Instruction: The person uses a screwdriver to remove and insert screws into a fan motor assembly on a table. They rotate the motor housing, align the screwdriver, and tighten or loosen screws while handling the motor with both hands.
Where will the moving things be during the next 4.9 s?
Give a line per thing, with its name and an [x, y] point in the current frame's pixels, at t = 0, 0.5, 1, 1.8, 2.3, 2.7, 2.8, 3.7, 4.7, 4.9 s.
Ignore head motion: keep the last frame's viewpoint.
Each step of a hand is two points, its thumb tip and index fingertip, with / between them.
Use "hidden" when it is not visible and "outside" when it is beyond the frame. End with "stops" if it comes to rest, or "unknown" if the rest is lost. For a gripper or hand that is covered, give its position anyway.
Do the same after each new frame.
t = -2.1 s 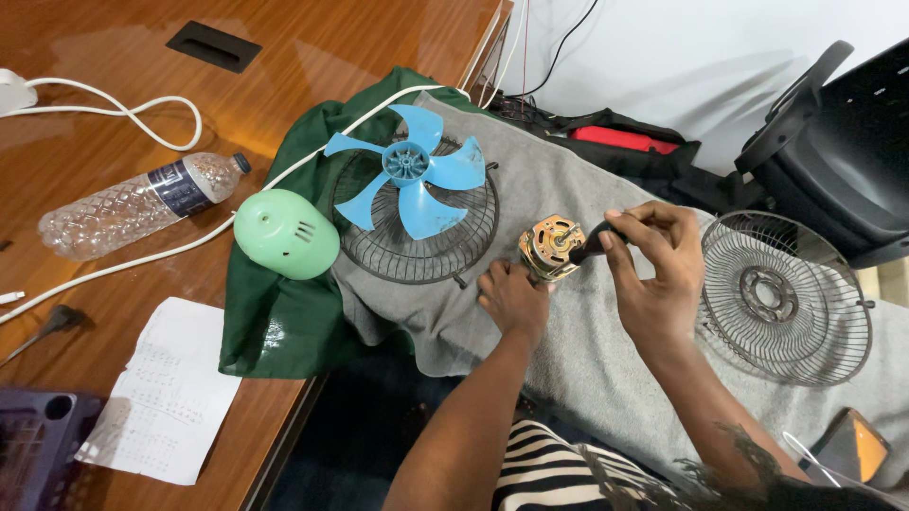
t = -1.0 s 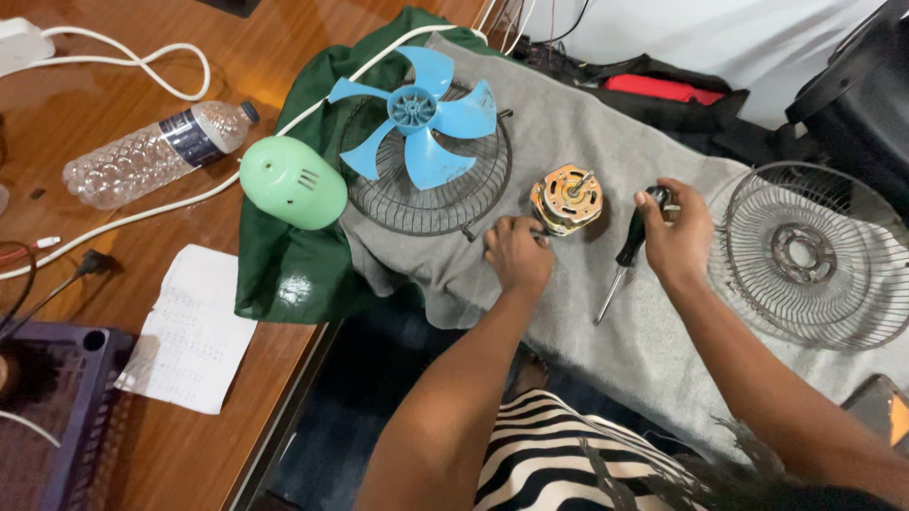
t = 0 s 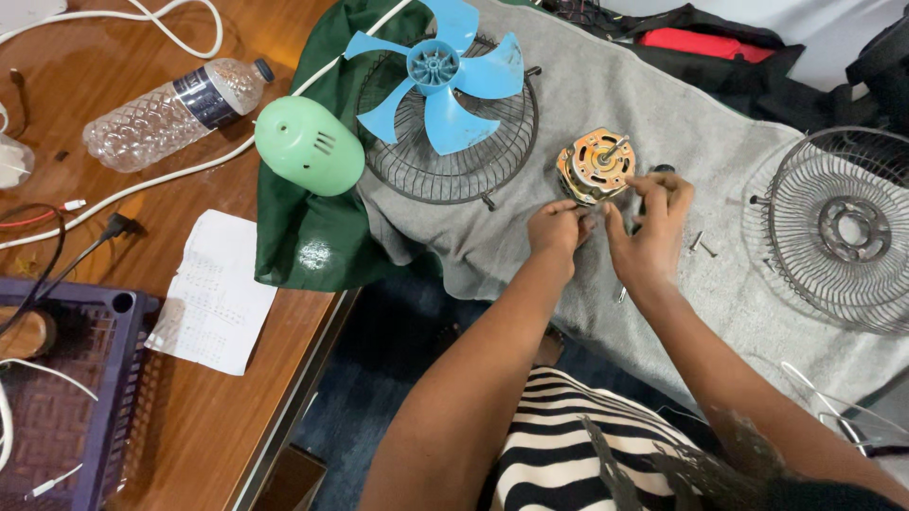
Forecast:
left hand: [576, 214]/[576, 204] [567, 199]/[572, 191] [581, 174]/[578, 166] [579, 159]/[576, 153] [578, 144]/[569, 142] [578, 148]/[568, 146] [579, 150]/[571, 149] [584, 156]/[574, 154] [582, 158]/[572, 151] [577, 145]/[566, 145]
right hand: [607, 212]/[630, 183] [581, 201]/[587, 149] [578, 172]/[607, 138] [594, 167]/[611, 145] [594, 169]/[609, 147] [594, 168]/[609, 147] stops

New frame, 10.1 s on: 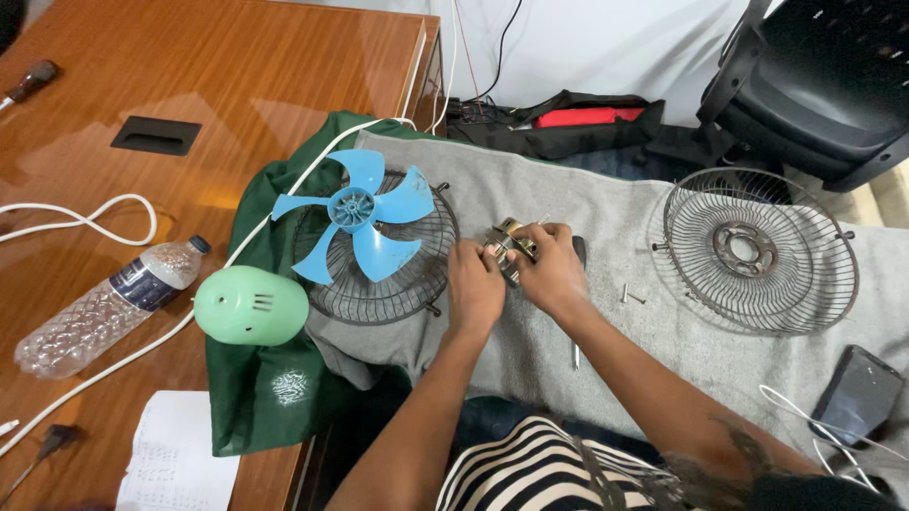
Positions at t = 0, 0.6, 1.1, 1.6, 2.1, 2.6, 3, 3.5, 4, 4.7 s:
metal fan motor: [513, 248] [507, 241] [510, 243] [512, 243] [509, 246] [512, 238] [511, 232] stops
long metal screw: hidden hidden hidden hidden [494, 223] [511, 213] [524, 206] [519, 223] [514, 243] [507, 249]
left hand: [491, 247]/[482, 251] [506, 250]/[496, 254] [496, 242]/[497, 256] [510, 242]/[505, 252] [500, 252]/[492, 262] [506, 256]/[495, 258] [499, 245]/[492, 243] [505, 219]/[498, 216] [511, 218]/[509, 221] [499, 232]/[510, 231]
right hand: [510, 253]/[517, 233] [503, 256]/[515, 226] [513, 230]/[509, 226] [507, 228]/[509, 220] [499, 220]/[499, 219] [534, 192]/[533, 204] [538, 201]/[532, 195] [549, 218]/[540, 216] [525, 241]/[520, 237] [518, 250]/[511, 252]

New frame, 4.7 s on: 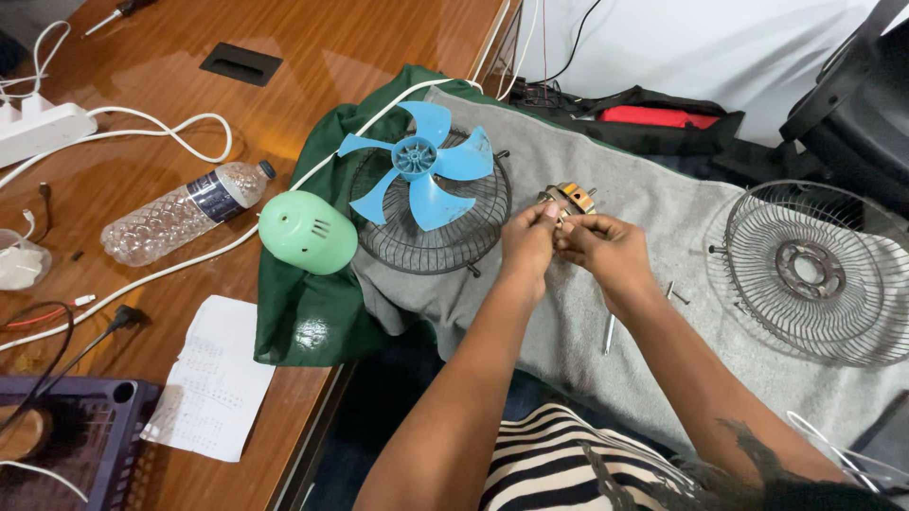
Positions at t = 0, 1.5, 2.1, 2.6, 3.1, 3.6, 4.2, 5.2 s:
long metal screw: [560, 223] [559, 218] [560, 214] [560, 212] [574, 216] [584, 212] [599, 228] [627, 282]
left hand: [554, 205]/[565, 206] [551, 214]/[557, 224] [572, 202]/[575, 203] [560, 199]/[557, 204] [571, 203]/[566, 203] [582, 191]/[575, 192] [596, 208]/[591, 211] [612, 260]/[605, 264]
right hand: [572, 225]/[563, 226] [578, 226]/[572, 219] [574, 219]/[568, 213] [579, 211]/[565, 218] [574, 211]/[568, 215] [592, 199]/[578, 214] [617, 217]/[592, 230] [631, 266]/[606, 280]

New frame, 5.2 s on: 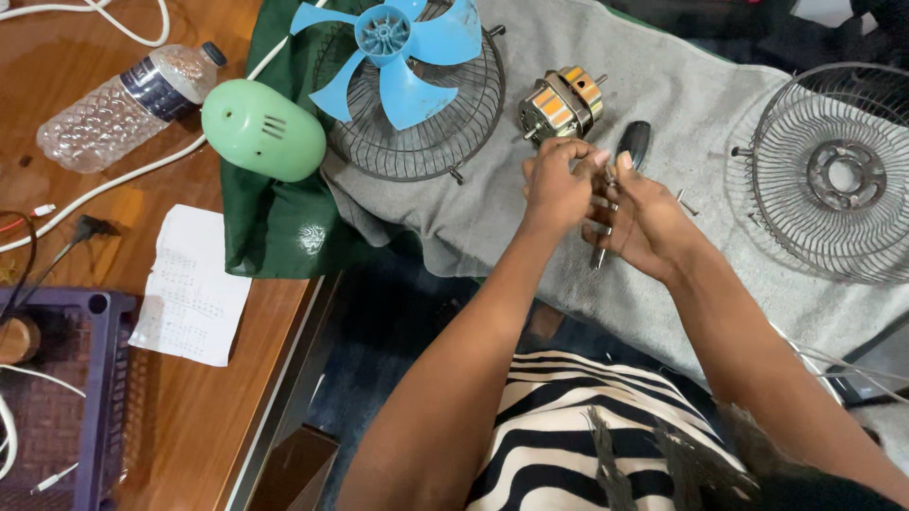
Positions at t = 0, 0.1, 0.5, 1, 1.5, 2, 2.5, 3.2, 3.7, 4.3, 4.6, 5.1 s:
metal fan motor: [561, 106] [561, 106] [561, 106] [561, 103] [565, 88] [555, 94] [558, 95] [556, 97] [552, 99] stops
black-handled screwdriver: [619, 189] [619, 189] [619, 189] [619, 189] [619, 189] [613, 186] [622, 175] [674, 127] [654, 123] [657, 102] stops
long metal screw: [608, 177] [615, 183] [623, 174] [633, 162] [643, 150] stops
left hand: [606, 156]/[599, 160] [610, 166]/[601, 172] [564, 148]/[559, 153] [521, 116]/[509, 115] [563, 115]/[531, 65] [542, 120]/[544, 108] [551, 125]/[551, 99] [544, 119]/[539, 113] [544, 124]/[535, 115] [541, 123]/[537, 109] [538, 121]/[532, 108] [535, 116]/[531, 108]
right hand: [625, 161]/[596, 179] [618, 167]/[605, 185] [670, 180]/[672, 178] [625, 123]/[624, 114] [588, 113]/[590, 81] [628, 136]/[650, 109] [625, 140]/[673, 80] [712, 115]/[759, 114] [688, 109]/[733, 106] [710, 92]/[737, 84] [697, 91]/[740, 85] [719, 90]/[743, 94]

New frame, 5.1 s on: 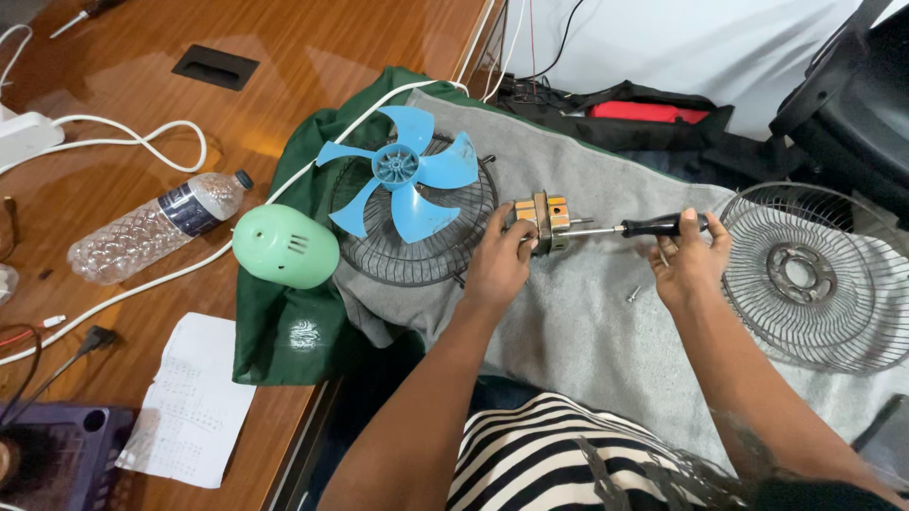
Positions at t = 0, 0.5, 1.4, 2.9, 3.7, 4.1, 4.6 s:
right hand: [687, 216]/[707, 218] [702, 218]/[699, 207] [700, 229]/[699, 219] [664, 223]/[705, 219] [658, 226]/[699, 216] stops

